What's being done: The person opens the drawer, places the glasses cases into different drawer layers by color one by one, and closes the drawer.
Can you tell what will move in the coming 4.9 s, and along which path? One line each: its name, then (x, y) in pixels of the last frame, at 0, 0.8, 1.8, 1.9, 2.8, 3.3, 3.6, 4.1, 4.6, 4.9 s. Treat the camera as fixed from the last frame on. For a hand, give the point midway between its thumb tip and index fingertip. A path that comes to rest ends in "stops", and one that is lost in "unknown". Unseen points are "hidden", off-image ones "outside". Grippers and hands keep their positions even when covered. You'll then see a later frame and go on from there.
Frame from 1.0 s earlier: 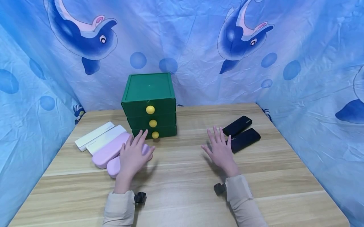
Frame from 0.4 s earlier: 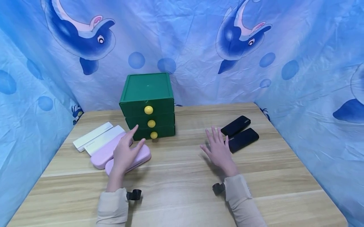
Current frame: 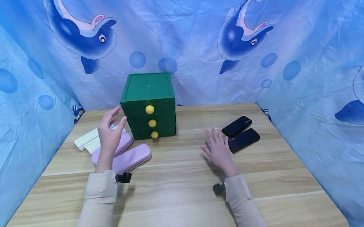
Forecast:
green three-drawer cabinet: (150, 96) (150, 96) (150, 96) (150, 96) (149, 98) (148, 99) (150, 99) (152, 99) (154, 100) (156, 100)
left hand: (118, 111) (120, 95) (119, 95) (120, 95) (118, 97) (119, 99) (120, 99) (123, 99) (125, 99) (128, 99)

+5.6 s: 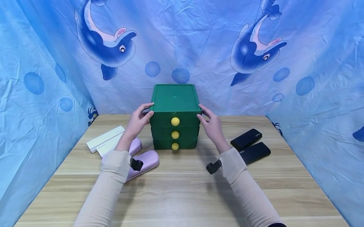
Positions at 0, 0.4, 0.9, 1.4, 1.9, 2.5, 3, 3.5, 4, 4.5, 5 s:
green three-drawer cabinet: (175, 109) (179, 110) (184, 110) (188, 111) (191, 111) stops
green top drawer with yellow knob: (175, 119) (179, 120) (184, 120) (188, 121) (191, 121) stops
left hand: (149, 107) (153, 107) (159, 107) (163, 108) (166, 108) (167, 108) (167, 108) (167, 108) (166, 106) (164, 112) (184, 125)
right hand: (195, 109) (199, 109) (204, 110) (209, 110) (212, 111) (213, 111) (213, 111) (213, 111) (213, 110) (212, 108) (211, 106)

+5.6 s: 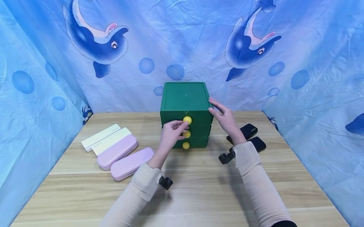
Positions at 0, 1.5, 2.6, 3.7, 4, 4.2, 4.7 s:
green top drawer with yellow knob: (187, 118) (188, 120) (188, 123) (188, 130) (188, 132) (188, 132) (189, 135)
left hand: (184, 123) (187, 123) (187, 129) (188, 140) (189, 143) (188, 144) (189, 148)

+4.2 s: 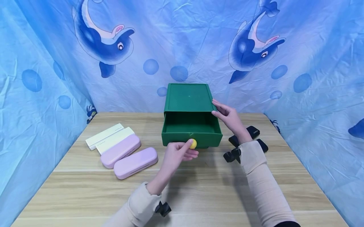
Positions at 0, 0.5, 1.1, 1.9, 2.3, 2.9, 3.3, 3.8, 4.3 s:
green top drawer with yellow knob: (192, 132) (192, 135) (192, 137) (193, 141) stops
left hand: (192, 144) (192, 148) (192, 153) (194, 160) (193, 161) (189, 162) (180, 163) (169, 165) (153, 163)

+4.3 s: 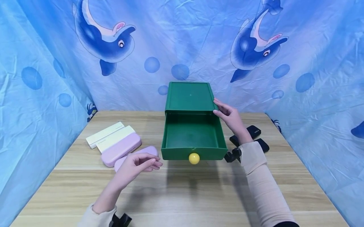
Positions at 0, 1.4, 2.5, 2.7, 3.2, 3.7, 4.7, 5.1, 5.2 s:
pink glasses case: (136, 158) (136, 158) (137, 160) (138, 160) (135, 154) (129, 143) (140, 125) (155, 121) (159, 120)
left hand: (154, 162) (141, 159) (135, 164) (136, 164) (132, 158) (125, 149) (137, 132) (149, 126) (153, 125)

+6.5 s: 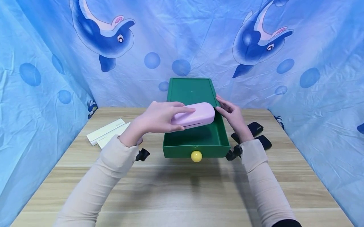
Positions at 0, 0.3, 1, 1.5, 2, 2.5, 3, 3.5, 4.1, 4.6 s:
pink glasses case: (188, 117) (194, 118) (193, 125) (193, 125) (193, 123) (193, 120) stops
left hand: (186, 121) (191, 122) (192, 127) (193, 128) (192, 125) (192, 122) (192, 120) (191, 121) (187, 117) (180, 117)

